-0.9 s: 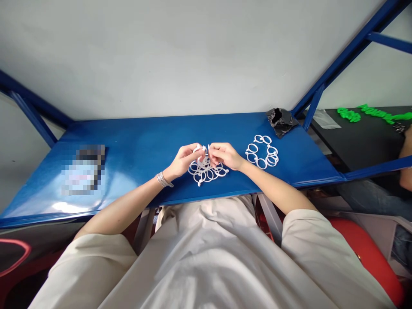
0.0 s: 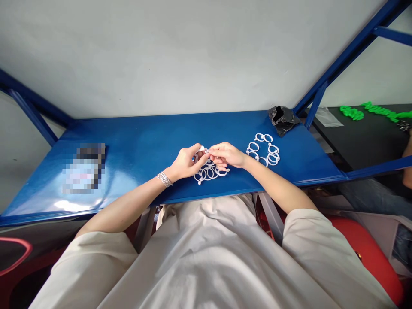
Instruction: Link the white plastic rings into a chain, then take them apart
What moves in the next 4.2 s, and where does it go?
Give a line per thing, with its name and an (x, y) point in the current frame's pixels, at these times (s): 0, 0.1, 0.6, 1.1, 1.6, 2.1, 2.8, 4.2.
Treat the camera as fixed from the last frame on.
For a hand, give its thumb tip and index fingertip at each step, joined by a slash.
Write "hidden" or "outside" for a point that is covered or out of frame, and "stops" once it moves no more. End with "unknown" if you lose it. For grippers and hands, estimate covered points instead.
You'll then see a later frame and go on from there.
white plastic ring: (208, 154) (208, 154) (206, 155) (206, 146) (205, 150) (202, 154) (204, 152) hidden
left hand: (209, 155)/(202, 158) (207, 155)/(200, 159) (205, 157)/(207, 156) (213, 158)/(207, 141) (213, 162)/(210, 144) (211, 157)/(210, 143) (210, 159)/(205, 147) (203, 149)/(196, 149)
right hand: (207, 151)/(213, 159) (206, 151)/(212, 159) (205, 150)/(211, 157) (211, 142)/(212, 149) (207, 150)/(210, 151) (206, 153)/(210, 155) (209, 147)/(208, 145) unknown

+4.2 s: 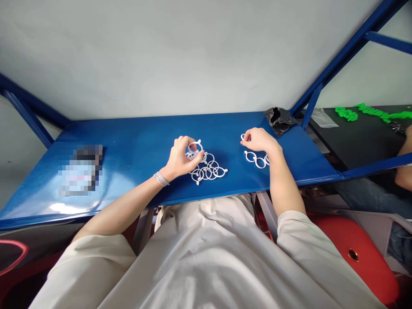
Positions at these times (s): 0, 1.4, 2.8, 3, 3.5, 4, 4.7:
white plastic ring: hidden (207, 161) (208, 155) (208, 155) (208, 154) (208, 149) (205, 153)
left hand: (201, 150)/(195, 150) (209, 159)/(192, 166) (205, 153)/(201, 160) (205, 152)/(203, 157) (205, 155)/(204, 156) (209, 161)/(198, 159) (210, 160)/(200, 150)

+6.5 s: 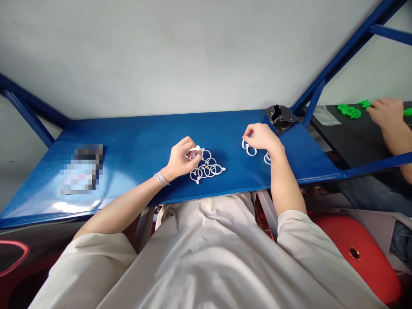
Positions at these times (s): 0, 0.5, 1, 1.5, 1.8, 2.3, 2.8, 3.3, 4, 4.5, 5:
white plastic ring: (246, 142) (245, 132) (209, 158) (209, 157) (207, 157) (208, 157) (208, 154) (206, 154) (205, 151) (206, 151) (204, 155)
white plastic ring: (251, 150) (242, 150) stops
left hand: (201, 151)/(189, 157) (202, 147)/(191, 161) (204, 150)/(204, 157) (208, 155)/(202, 166) (210, 157)/(199, 169) (208, 154)/(198, 165) (207, 151)/(201, 156) (206, 154)/(202, 156) (201, 153)/(207, 146) (206, 160)/(209, 146) (209, 163)/(207, 153)
right hand: (246, 138)/(245, 139) (242, 125)/(248, 126) (207, 156)/(211, 150) (204, 157)/(209, 158) (204, 158)/(213, 162) (203, 157)/(210, 160) (204, 151)/(209, 156) (204, 154)/(210, 158) (206, 146)/(211, 154) (209, 152)/(211, 153) (206, 153)/(207, 149)

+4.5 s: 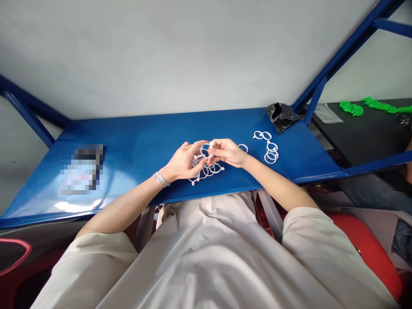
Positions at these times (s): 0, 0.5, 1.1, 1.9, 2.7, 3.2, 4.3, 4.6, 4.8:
white plastic ring: (243, 149) (243, 149) (243, 149) (243, 150) (211, 157) (208, 154) stops
left hand: (206, 159)/(209, 145) (209, 162)/(207, 152) (209, 162)/(209, 157) (199, 142)/(190, 141) (208, 148)/(203, 153) (211, 157)/(205, 162) (204, 148)/(207, 149) (206, 153)/(205, 151) (206, 154)/(205, 149)
right hand: (209, 151)/(211, 152) (206, 152)/(207, 148) (207, 153)/(210, 156) (242, 146)/(236, 147) (210, 159)/(212, 155) (208, 156)/(209, 158) (210, 147)/(212, 157) stops

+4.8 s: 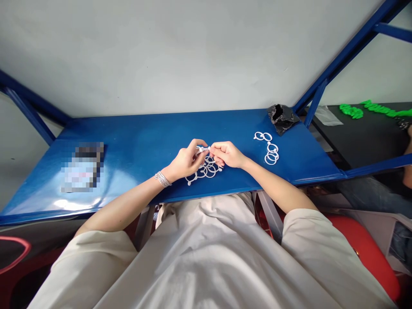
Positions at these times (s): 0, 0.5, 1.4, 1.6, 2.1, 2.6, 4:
left hand: (207, 154)/(206, 149) (210, 158)/(207, 144) (209, 161)/(207, 150) (207, 162)/(208, 154) (208, 161)/(209, 157) (210, 160)/(208, 157) (206, 150)/(201, 143)
right hand: (209, 149)/(213, 157) (213, 144)/(215, 150) (210, 149)/(211, 149) (211, 150)/(215, 157) (209, 154)/(219, 159) (207, 154)/(217, 160) (249, 139)/(255, 133)

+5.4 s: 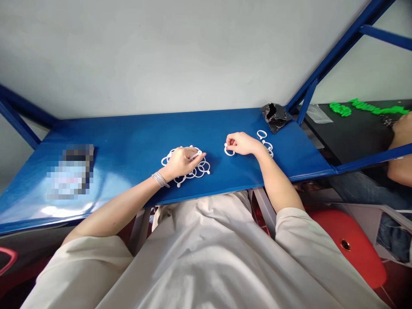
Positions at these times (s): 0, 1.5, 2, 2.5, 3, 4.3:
white plastic ring: (229, 149) (204, 155) (204, 153) (202, 155) (205, 145) (201, 157)
left hand: (205, 154)/(189, 166) (206, 160)/(198, 163) (205, 154)/(197, 158) (199, 150)/(197, 149) (201, 152)/(201, 148) (204, 159)/(203, 152)
right hand: (226, 149)/(228, 149) (199, 163)/(207, 160) (205, 146)/(207, 152) (200, 151)/(204, 156) (205, 139)/(210, 144) (203, 154)/(204, 157)

